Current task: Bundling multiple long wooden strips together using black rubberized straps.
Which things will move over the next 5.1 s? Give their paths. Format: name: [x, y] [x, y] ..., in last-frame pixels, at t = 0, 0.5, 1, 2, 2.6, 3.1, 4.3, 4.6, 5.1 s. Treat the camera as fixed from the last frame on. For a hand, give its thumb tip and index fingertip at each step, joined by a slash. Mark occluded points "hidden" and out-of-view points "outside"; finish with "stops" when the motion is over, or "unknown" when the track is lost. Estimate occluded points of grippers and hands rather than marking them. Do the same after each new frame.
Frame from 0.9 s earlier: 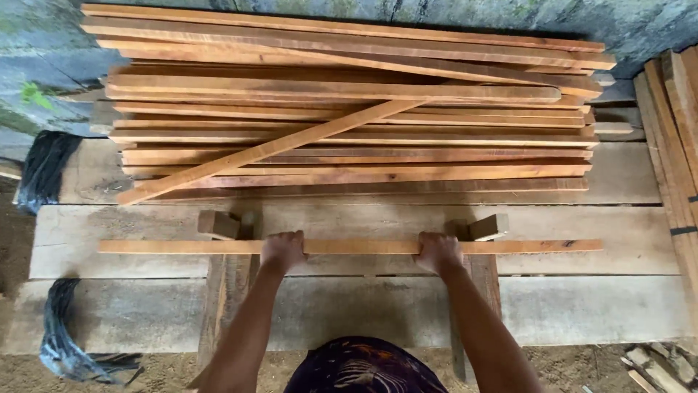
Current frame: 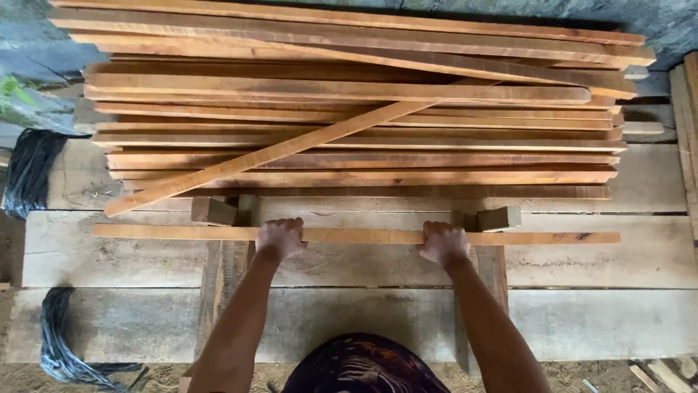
long wooden strip with dark knot: [358, 236] [354, 237] [348, 241] [342, 236] [348, 225] [345, 233] [348, 236] [350, 232] [337, 215]
left hand: [303, 237]/[294, 231] [304, 240]/[295, 231] [313, 233]/[302, 219] [301, 228]/[294, 204] [295, 219]/[291, 213] [344, 219]/[340, 210] [291, 207]/[287, 210] [296, 203]/[288, 208] [269, 124]/[265, 123]
right hand: [426, 239]/[432, 237] [425, 243]/[432, 238] [409, 236]/[420, 226] [407, 235]/[414, 216] [396, 234]/[415, 223] [392, 219]/[410, 220] [422, 217]/[433, 229] [432, 208]/[437, 214] [433, 134]/[441, 122]

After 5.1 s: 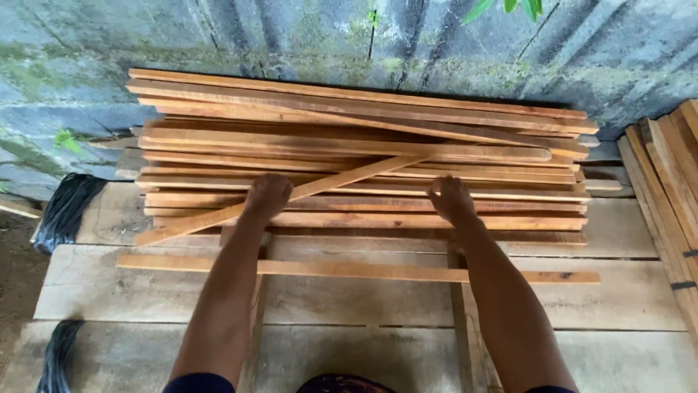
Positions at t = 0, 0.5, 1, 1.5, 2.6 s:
long wooden strip with rounded end: [348, 146] [343, 144] [341, 145] [341, 147] [345, 172]
left hand: [289, 188]/[285, 187] [292, 155]/[285, 135] [295, 154]/[284, 134] [282, 157]/[275, 136] [279, 177]/[271, 159]
right hand: [430, 194]/[436, 184] [417, 160]/[423, 135] [414, 157]/[427, 138] [421, 158]/[430, 143] [453, 189]/[463, 168]

